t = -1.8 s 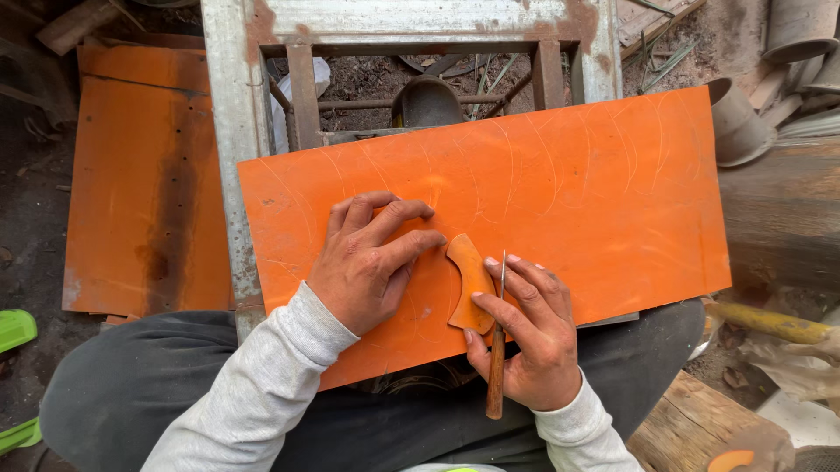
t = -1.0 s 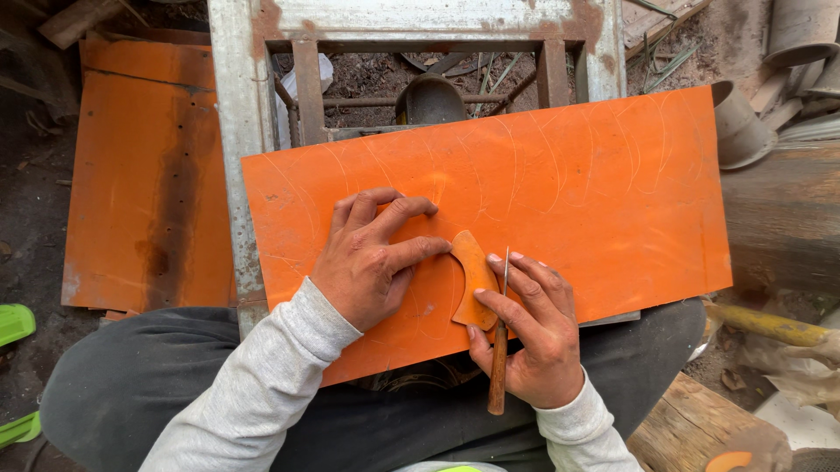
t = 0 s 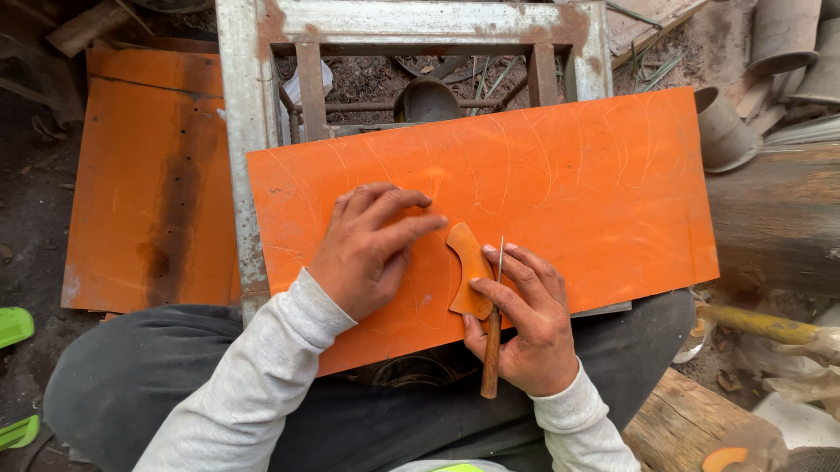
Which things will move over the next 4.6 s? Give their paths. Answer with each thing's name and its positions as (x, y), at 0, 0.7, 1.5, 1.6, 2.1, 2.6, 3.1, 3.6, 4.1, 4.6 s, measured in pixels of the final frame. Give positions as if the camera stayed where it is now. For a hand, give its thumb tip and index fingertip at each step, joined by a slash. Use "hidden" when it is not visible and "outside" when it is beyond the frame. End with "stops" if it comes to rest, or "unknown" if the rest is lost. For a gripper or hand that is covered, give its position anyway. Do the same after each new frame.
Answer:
small curved orange template: (472, 269) (477, 281) (474, 275) (475, 275) (475, 280) (473, 281) (478, 283) (476, 278) (457, 258) (453, 257)
wooden-handled awl: (495, 328) (522, 316) (551, 244) (547, 246) (533, 270) (542, 402) (529, 389) (554, 398) (615, 254) (461, 168)
left hand: (402, 250)/(439, 220) (457, 315)/(463, 274) (461, 317)/(462, 279) (462, 315)/(462, 278) (464, 322)/(462, 282) (463, 321)/(460, 274) (456, 308)/(465, 286) (452, 308)/(468, 280) (474, 315)/(468, 285) (478, 316)/(466, 294)
right hand: (470, 317)/(477, 283) (493, 313)/(492, 275) (509, 226)/(490, 229) (506, 228)/(488, 223) (498, 247)/(492, 248) (508, 367)/(497, 361) (495, 357)/(490, 349) (522, 352)/(526, 351) (556, 215)/(528, 230) (440, 213)/(444, 214)

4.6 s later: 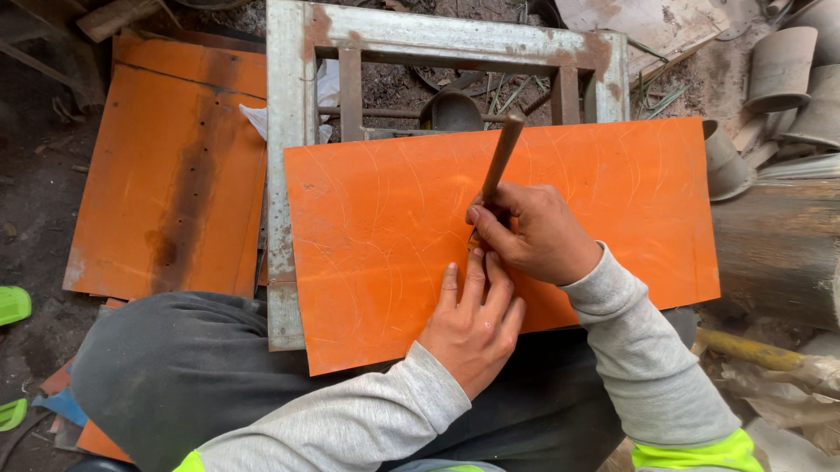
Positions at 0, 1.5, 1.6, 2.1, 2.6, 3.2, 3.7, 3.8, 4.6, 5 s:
small curved orange template: (482, 256) (490, 277) (489, 274) (492, 273) (489, 269) (494, 273) (492, 283) (491, 280) (486, 267) (486, 277)
wooden-handled awl: (496, 170) (534, 313) (533, 314) (530, 312) (525, 306) (616, 304) (582, 235) (529, 185) (522, 175) (528, 201)
left hand: (503, 315)/(493, 292) (470, 313)/(485, 285) (466, 318)/(484, 282) (478, 312)/(488, 282) (478, 306)/(486, 278) (474, 307)/(484, 277) (474, 324)/(480, 294) (480, 321)/(483, 298) stops
right hand: (473, 212)/(475, 214) (502, 285)/(520, 266) (496, 285)/(515, 267) (501, 287)/(512, 272) (495, 287)/(508, 271) (592, 263)/(557, 237) (520, 234)/(518, 228) (490, 216)/(488, 216) (484, 209)/(487, 212) (487, 223)/(485, 227)

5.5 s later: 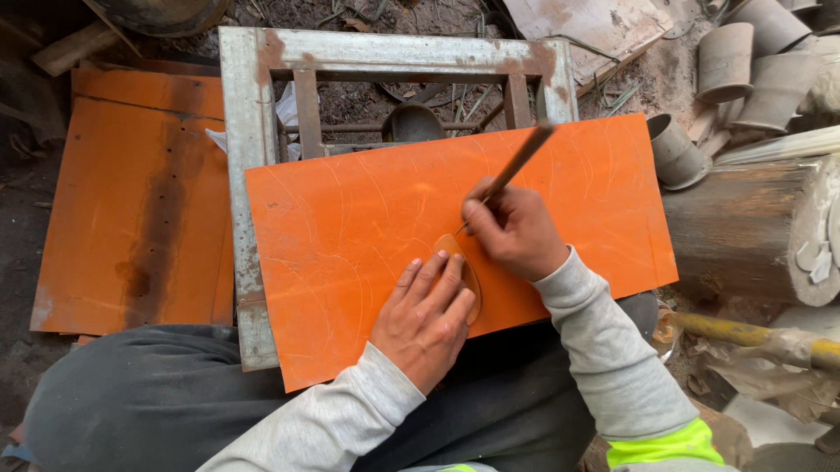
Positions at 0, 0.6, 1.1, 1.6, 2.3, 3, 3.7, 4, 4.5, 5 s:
small curved orange template: (463, 275) (472, 275) (466, 278) (411, 259) (336, 277) (315, 271) (312, 274) (318, 273) (447, 291) (435, 283)
wooden-handled awl: (505, 176) (522, 361) (606, 363) (653, 290) (644, 288) (628, 298) (625, 297) (626, 297) (500, 368) (453, 346)
large orange sheet with scribed outlines: (463, 239) (463, 239) (463, 239) (447, 229) (443, 238) (444, 240) (444, 243) (446, 242) (457, 238) (457, 238)
left hand: (461, 313)/(463, 290) (457, 298)/(463, 282) (451, 301)/(459, 283) (400, 308)/(399, 270) (327, 326)/(315, 297) (276, 290)/(274, 273) (270, 290)/(272, 270) (280, 294)/(276, 270) (417, 319)/(427, 291) (401, 236)/(423, 225)
right hand: (470, 209)/(471, 212) (474, 333)/(475, 325) (544, 333)/(547, 333) (656, 254)/(647, 239) (643, 257)/(638, 250) (630, 268)/(635, 253) (627, 270)/(633, 257) (631, 271)/(636, 256) (470, 339)/(485, 303) (425, 331)/(446, 283)

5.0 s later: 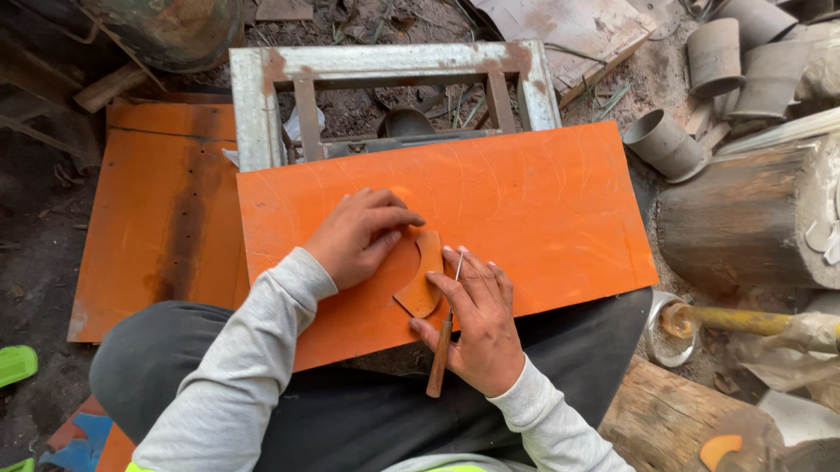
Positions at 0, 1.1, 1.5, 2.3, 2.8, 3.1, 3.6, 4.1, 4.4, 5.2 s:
small curved orange template: (427, 277) (439, 270) (443, 264) (446, 266) (444, 271) (443, 272) (442, 271) (441, 270) (439, 271) (434, 257)
wooden-handled awl: (445, 334) (466, 330) (470, 324) (505, 339) (488, 345) (486, 348) (482, 347) (481, 346) (493, 343) (474, 258)
left hand: (394, 236)/(413, 224) (410, 247)/(411, 231) (416, 243)/(419, 226) (425, 254)/(429, 232) (424, 257)/(428, 237) (424, 257)/(427, 239) (430, 281)/(425, 237) (432, 303)/(418, 210) (431, 315)/(428, 231) (429, 312)/(421, 247)
right hand: (419, 322)/(436, 275) (444, 313)/(446, 284) (449, 310)/(450, 282) (468, 315)/(475, 289) (458, 317)/(462, 303) (454, 321)/(461, 309) (452, 320)/(459, 305) (452, 320)/(459, 303) (463, 312)/(465, 285) (437, 280)/(436, 285)

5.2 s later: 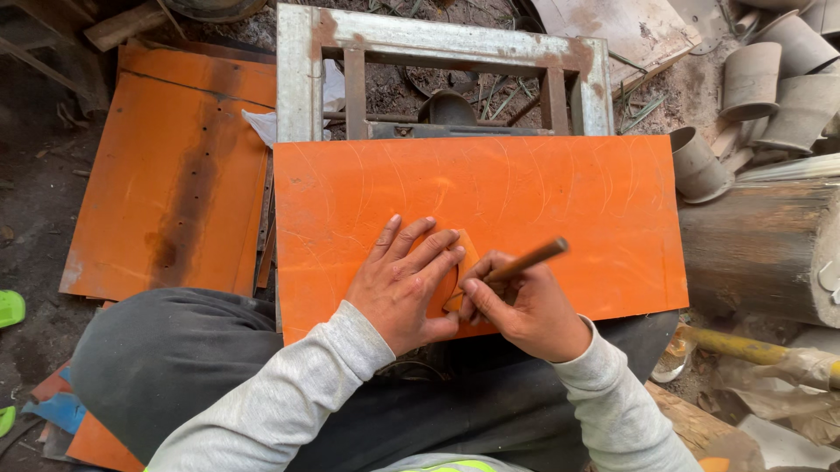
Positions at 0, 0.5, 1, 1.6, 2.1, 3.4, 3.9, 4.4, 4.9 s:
small curved orange template: (467, 262) (465, 271) (466, 268) (468, 282) (466, 272) (474, 267) (473, 263) stops
wooden-handled awl: (512, 270) (501, 254) (504, 252) (485, 220) (555, 298) (513, 325) stops
large orange sheet with scribed outlines: (479, 235) (479, 235) (479, 235) (479, 235) (479, 235) (450, 220) (448, 228) stops
left hand: (455, 318)/(455, 249) (457, 318)/(455, 251) (454, 319)/(456, 243) (455, 315)/(451, 233) (463, 323)/(453, 273) (340, 150)/(335, 117) (375, 190)/(392, 163) (432, 242)/(445, 224) (437, 244)/(451, 230)
right hand: (471, 287)/(468, 292) (467, 271)/(470, 272) (465, 254)/(470, 254) (457, 236)/(461, 236) (514, 277)/(503, 267) (475, 312)/(487, 286) (471, 308)/(486, 281) (475, 308)/(484, 277) (475, 311)/(489, 282)

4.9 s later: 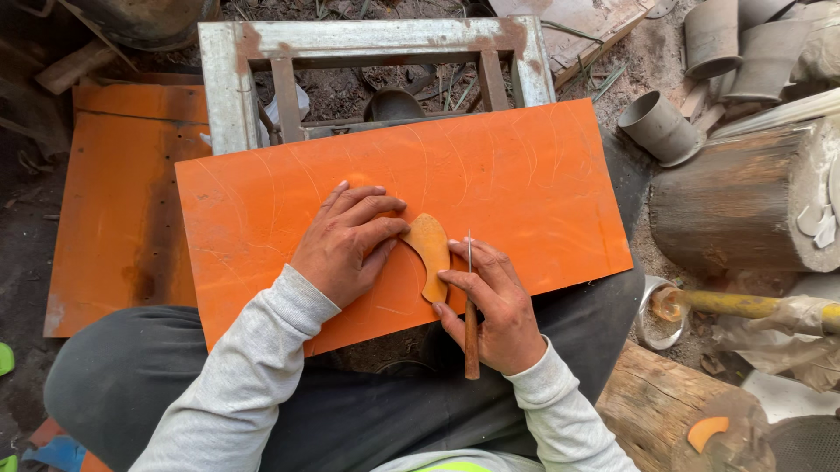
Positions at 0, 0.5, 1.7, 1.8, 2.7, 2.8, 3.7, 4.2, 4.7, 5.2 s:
left hand: (392, 243)/(403, 227) (387, 242)/(402, 226) (381, 242)/(401, 222) (380, 241)/(401, 222) (378, 241)/(397, 221) (379, 241)/(397, 223) (370, 236)/(399, 208) (418, 282)/(425, 244) (427, 290)/(425, 253) (429, 290)/(427, 254)

